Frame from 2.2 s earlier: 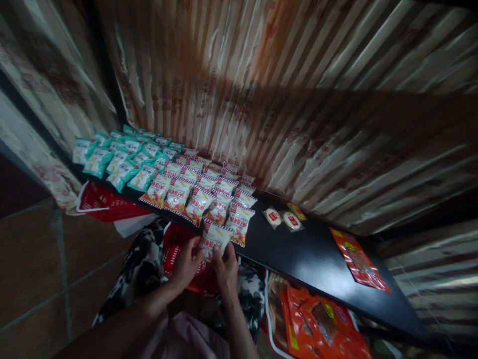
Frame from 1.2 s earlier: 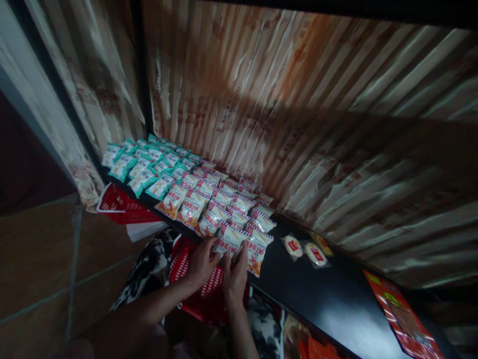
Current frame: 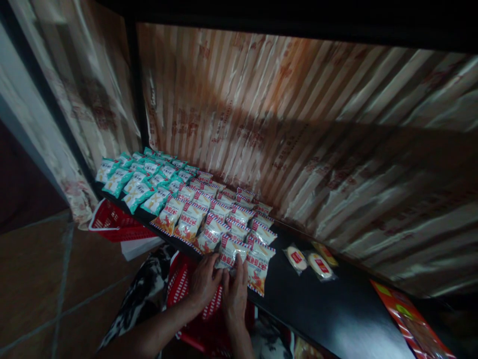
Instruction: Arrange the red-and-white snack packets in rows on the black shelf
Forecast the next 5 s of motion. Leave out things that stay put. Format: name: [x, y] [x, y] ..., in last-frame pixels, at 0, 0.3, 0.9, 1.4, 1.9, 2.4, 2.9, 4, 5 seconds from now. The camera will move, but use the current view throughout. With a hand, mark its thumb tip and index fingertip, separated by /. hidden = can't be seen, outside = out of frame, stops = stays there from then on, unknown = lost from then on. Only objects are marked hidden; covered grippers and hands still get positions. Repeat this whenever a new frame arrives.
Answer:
red-and-white snack packet: [231, 255] [232, 254] [231, 255] [232, 257] [230, 256] [230, 257] [229, 252] [232, 246] [230, 244]
left hand: [217, 270]/[220, 255] [217, 270]/[220, 255] [217, 270]/[219, 256] [219, 272]/[221, 259] [217, 269]/[220, 258] [218, 269]/[221, 256] [217, 265]/[220, 253] [216, 265]/[221, 251] [207, 242]/[209, 229]
right hand: [228, 271]/[238, 255] [228, 272]/[238, 256] [228, 271]/[238, 256] [227, 272]/[239, 258] [225, 269]/[238, 257] [227, 270]/[238, 255] [225, 264]/[235, 249] [226, 261]/[230, 245] [223, 254]/[234, 240]

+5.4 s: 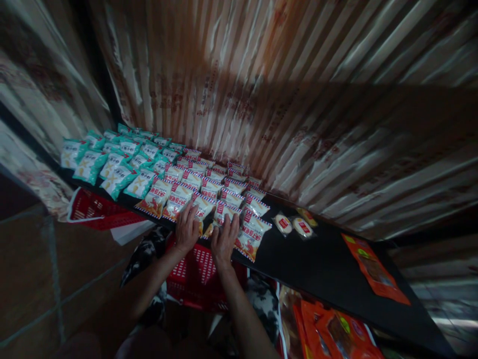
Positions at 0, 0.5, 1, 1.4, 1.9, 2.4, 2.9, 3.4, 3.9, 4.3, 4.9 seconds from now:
left hand: [197, 219]/[198, 206] [199, 219]/[200, 206] [201, 220]/[200, 207] [200, 220]/[201, 208] [202, 222]/[200, 207] [197, 222]/[198, 207] [204, 222]/[201, 207] [206, 224]/[203, 208] [206, 226]/[204, 210] [208, 228]/[207, 213] [217, 234]/[219, 217]
right hand: [218, 228]/[227, 214] [215, 227]/[223, 213] [216, 225]/[224, 211] [216, 225]/[224, 211] [217, 226]/[226, 212] [222, 228]/[225, 212] [218, 226]/[224, 212] [216, 228]/[225, 214] [254, 244]/[272, 235] [250, 235]/[265, 224] [255, 228]/[268, 220]

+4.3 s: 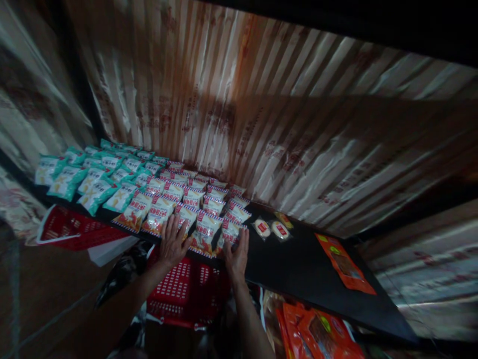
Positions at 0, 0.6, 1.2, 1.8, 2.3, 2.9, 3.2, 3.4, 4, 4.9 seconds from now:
left hand: [189, 237]/[188, 221] [198, 242]/[198, 224] [204, 245]/[204, 227] [202, 244]/[203, 227] [202, 245]/[203, 227] [180, 227]/[182, 211] [175, 225]/[173, 207] [174, 226]/[172, 209] [168, 225]/[165, 209] [156, 219]/[147, 205]
right hand: [229, 240]/[243, 229] [233, 233]/[246, 225] [232, 232]/[244, 223] [233, 227]/[242, 219] [235, 227]/[244, 220] [208, 211]/[213, 197] [180, 197]/[183, 184] [175, 194]/[177, 183] [175, 194]/[176, 184] [171, 195]/[173, 186]

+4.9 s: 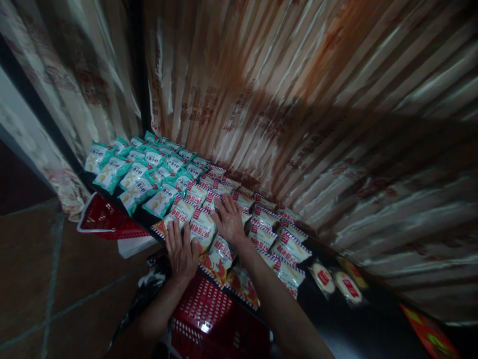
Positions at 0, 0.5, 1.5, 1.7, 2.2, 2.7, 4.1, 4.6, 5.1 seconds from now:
left hand: [195, 239]/[188, 222] [222, 273]/[227, 251] [260, 308]/[269, 288] [262, 304]/[267, 286] [261, 305]/[271, 286] [281, 328]/[292, 309] [277, 316]/[284, 299] [276, 314]/[283, 299] [274, 312]/[283, 296]
right hand: [214, 212]/[216, 199] [230, 209]/[232, 201] [261, 217]/[262, 210] [259, 218]/[260, 211] [271, 221]/[273, 210] [324, 271]/[316, 259] [312, 231]/[299, 225] [310, 223]/[298, 218] unknown

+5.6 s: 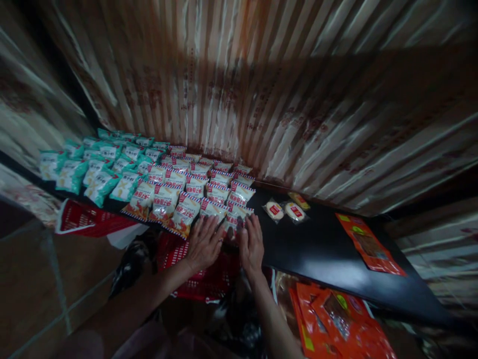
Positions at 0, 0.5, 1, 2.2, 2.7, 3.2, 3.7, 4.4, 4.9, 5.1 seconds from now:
left hand: [222, 243]/[225, 225] [212, 242]/[215, 224] unknown
right hand: [245, 231]/[244, 216] [232, 243]/[233, 228] [230, 244]/[231, 229] [217, 241]/[218, 227] [214, 234]/[217, 221] [215, 235]/[218, 222] [216, 238]/[219, 225] [217, 239]/[219, 227] [224, 236]/[226, 222] [230, 230]/[238, 216]

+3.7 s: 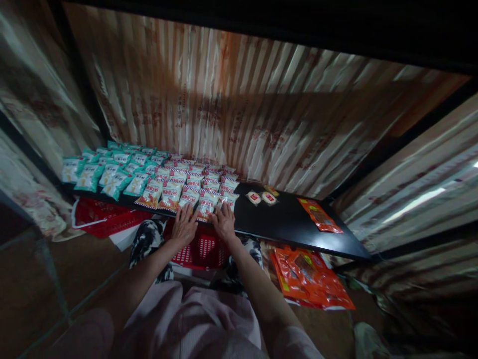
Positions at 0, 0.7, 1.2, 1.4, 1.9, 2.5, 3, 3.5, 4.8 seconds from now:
left hand: [196, 222]/[198, 210] [201, 226]/[205, 214] [205, 218]/[207, 206] [207, 215]/[209, 203] [208, 211]/[210, 199] [204, 209]/[206, 198] [200, 204]/[201, 192] [195, 200]/[195, 187] [176, 199]/[170, 188]
right hand: [214, 215]/[215, 207] [215, 216]/[215, 209] [220, 212]/[220, 204] [223, 208]/[229, 197] [222, 209]/[229, 197] [223, 208]/[232, 198] [220, 208]/[228, 197] [220, 208]/[229, 196] [209, 215]/[209, 203]

